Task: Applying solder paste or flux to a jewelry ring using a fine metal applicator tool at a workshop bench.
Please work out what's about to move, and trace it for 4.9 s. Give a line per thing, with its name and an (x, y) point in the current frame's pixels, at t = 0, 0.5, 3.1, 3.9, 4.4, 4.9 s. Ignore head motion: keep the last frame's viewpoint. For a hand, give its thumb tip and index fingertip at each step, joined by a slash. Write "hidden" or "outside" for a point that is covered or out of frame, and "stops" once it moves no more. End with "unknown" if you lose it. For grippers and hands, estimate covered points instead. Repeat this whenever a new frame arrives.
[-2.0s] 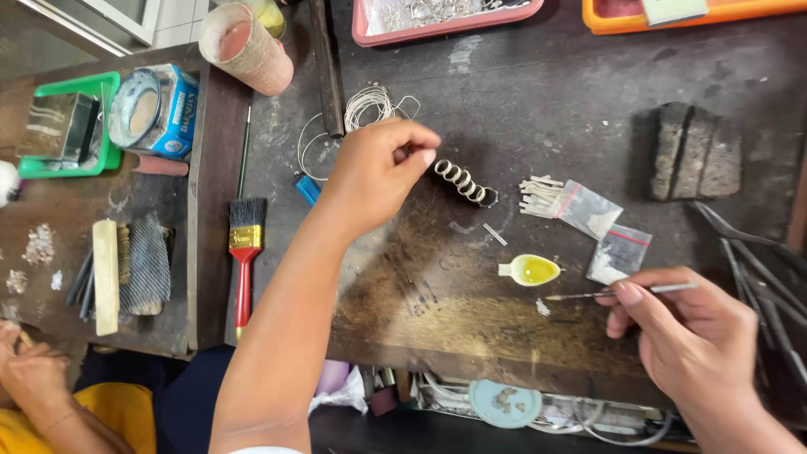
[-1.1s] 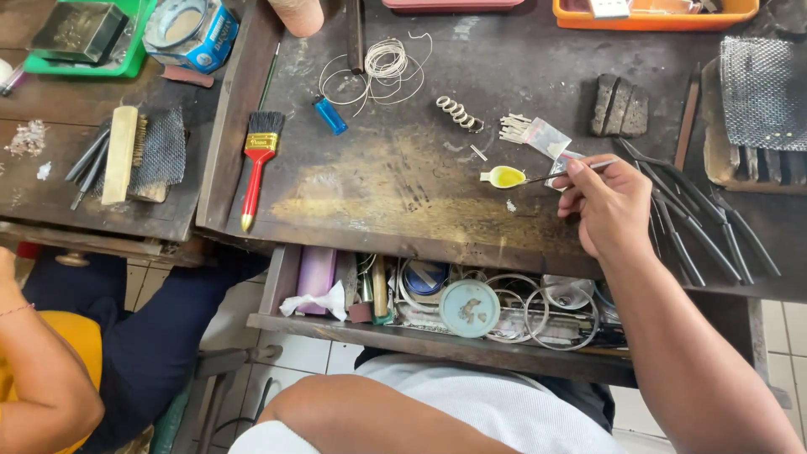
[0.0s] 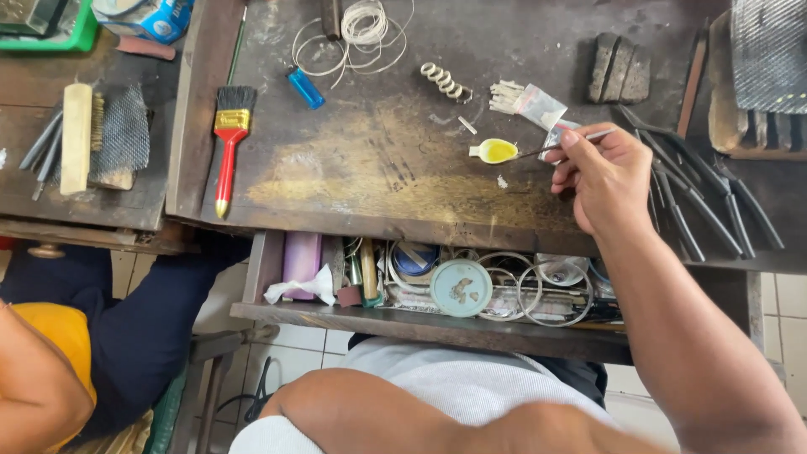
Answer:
thin brown brush with a silver end: (562, 145) (568, 141) hidden outside hidden hidden
left hand: (638, 423)/(694, 427) (403, 284)/(406, 281) (529, 267)/(541, 258) (528, 227)/(536, 214) (565, 275)/(585, 267) (634, 315)/(636, 316)
right hand: (566, 130)/(569, 138) (564, 128)/(568, 138) outside outside outside (794, 112)/(779, 166)

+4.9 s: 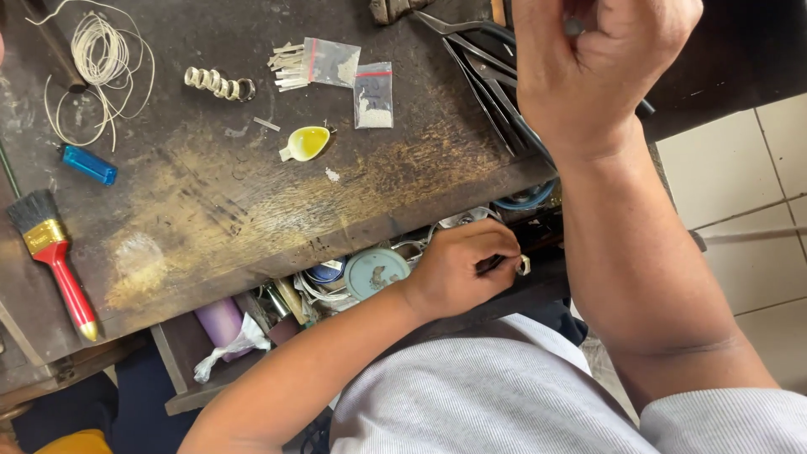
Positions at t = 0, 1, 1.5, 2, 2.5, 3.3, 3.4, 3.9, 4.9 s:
thin brown brush with a silver end: hidden (354, 135) (369, 130) (349, 130) (317, 127) (337, 110) (337, 110) (334, 112) (327, 152)
small silver ring: (523, 265) (256, 174) (248, 171) (254, 177) (261, 180) (264, 174) (263, 174) (265, 174) (280, 191)
left hand: (516, 257)/(517, 259) (253, 175)/(250, 175) (246, 170)/(244, 170) (256, 176)/(247, 174) (260, 182)/(256, 170) (268, 179)/(257, 172) (268, 179)/(256, 173) (268, 178)/(258, 172) (281, 189)/(275, 178)
right hand: outside/(567, 36) (350, 125)/(357, 134) (365, 122)/(373, 125) (343, 121)/(353, 127) (311, 124)/(319, 122) (330, 105)/(335, 108) (330, 106)/(335, 107) (327, 106)/(333, 108) (324, 144)/(331, 149)

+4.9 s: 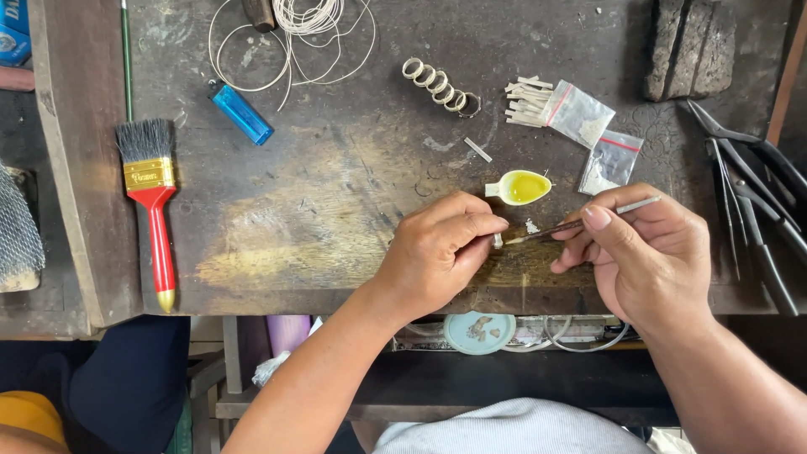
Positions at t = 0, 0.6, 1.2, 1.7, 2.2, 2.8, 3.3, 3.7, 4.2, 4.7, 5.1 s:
thin brown brush with a silver end: (583, 222) (588, 218) (597, 215) stops
small silver ring: (497, 238) (496, 239) (499, 222) (493, 221) (493, 219) (496, 218) (512, 229) (508, 234) (504, 237) (505, 239) (480, 224)
left hand: (490, 234)/(504, 225) (493, 234)/(500, 224) (503, 236)/(492, 238) (503, 235)/(488, 239) (499, 224)/(487, 234) (496, 222)/(494, 230) (500, 226)/(502, 226) (499, 226)/(504, 223) (495, 227)/(508, 220) (496, 227)/(508, 222) (480, 224)/(473, 235)
right hand: (588, 215)/(585, 220) (595, 210)/(592, 218) (609, 208)/(602, 214) stops

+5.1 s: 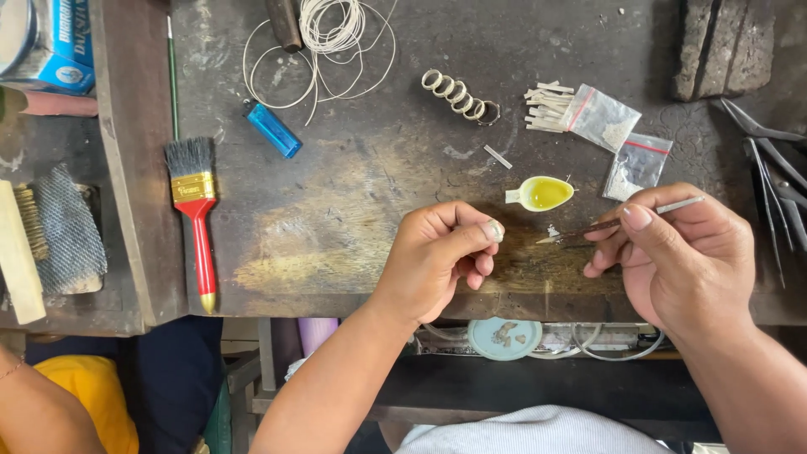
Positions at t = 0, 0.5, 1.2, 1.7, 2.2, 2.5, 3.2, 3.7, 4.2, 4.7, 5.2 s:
thin brown brush with a silver end: (618, 222) (618, 220) (617, 221) (617, 221) (658, 227) (696, 241) stops
small silver ring: (497, 231) (500, 232) (501, 234) (503, 233) (510, 254) (515, 260) (522, 262) (535, 251) (528, 242) (511, 249) (507, 252)
dark metal tweezers: (769, 208) (769, 208) (769, 208) (769, 208) (769, 208) (760, 217) (738, 239) (719, 257) (645, 284) (614, 309) (579, 317)
left hand: (497, 231)/(490, 242) (500, 231)/(497, 238) (499, 234)/(499, 240) (500, 232)/(496, 242) (505, 251)/(505, 254) (511, 256)/(509, 258) (516, 261)/(514, 262) (532, 248)/(523, 257) (525, 249)/(516, 259) (502, 252)/(494, 263) (500, 253)/(489, 264)
right hand: (627, 213)/(623, 219) (626, 213)/(620, 220) (624, 212)/(619, 221) (624, 213)/(619, 222) (675, 212)/(662, 222) (682, 220)/(700, 156) (748, 219)/(780, 203) (717, 265)/(742, 238) (604, 289)/(602, 273) (574, 297)/(566, 273) (548, 297)/(544, 283)

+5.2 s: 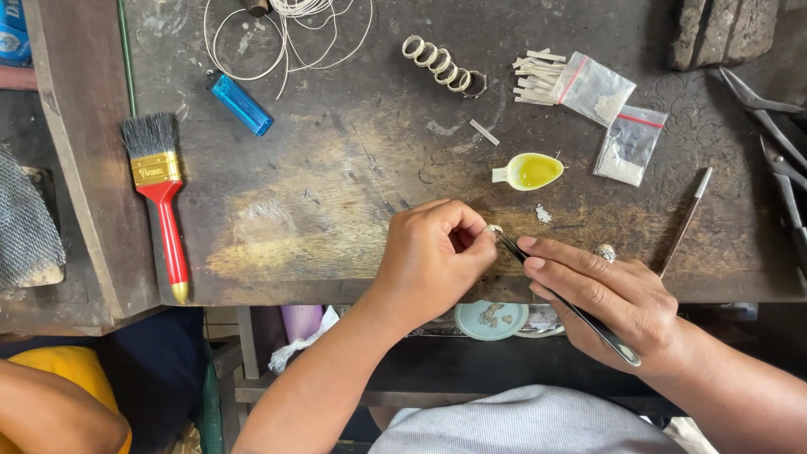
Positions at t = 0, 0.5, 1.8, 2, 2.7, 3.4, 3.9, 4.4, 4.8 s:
small silver ring: (493, 232) (493, 234) (496, 234) (499, 232) (496, 235) (502, 253) (500, 264) stops
dark metal tweezers: (567, 299) (564, 302) (564, 305) (588, 298) (579, 297) (628, 231) (610, 238) (611, 237) (630, 221)
left hand: (486, 233)/(474, 245) (485, 236)/(473, 250) (486, 239)/(478, 253) (491, 236)/(476, 250) (491, 238)/(476, 252) (494, 248)/(502, 241) (495, 255)/(502, 250) (494, 253)/(503, 252) (498, 259)/(500, 253)
right hand: (535, 278)/(531, 264) (535, 280)/(531, 265) (541, 282)/(530, 267) (549, 278)/(549, 258) (543, 274)/(540, 259) (597, 252)/(580, 229) (575, 257)/(565, 274) (578, 255)/(562, 248) (603, 239)/(579, 226)

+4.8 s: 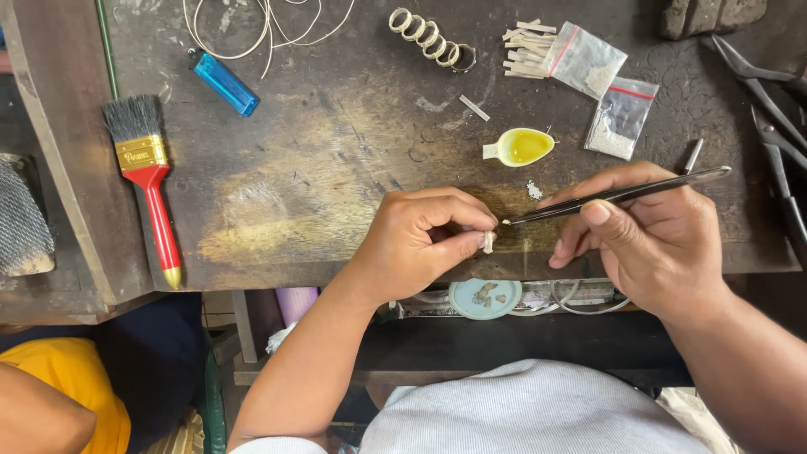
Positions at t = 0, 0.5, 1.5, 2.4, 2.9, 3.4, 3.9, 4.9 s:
dark metal tweezers: (618, 194) (613, 214) (608, 199) (605, 198) (616, 187) (646, 118) (639, 116) (657, 112)
right hand: (592, 212)/(568, 201) (579, 232)/(568, 209) (582, 214)/(559, 205) (577, 210)/(554, 212) (594, 199)/(571, 192) (604, 119)/(603, 119) (596, 120)/(595, 121) (614, 119)/(609, 116)

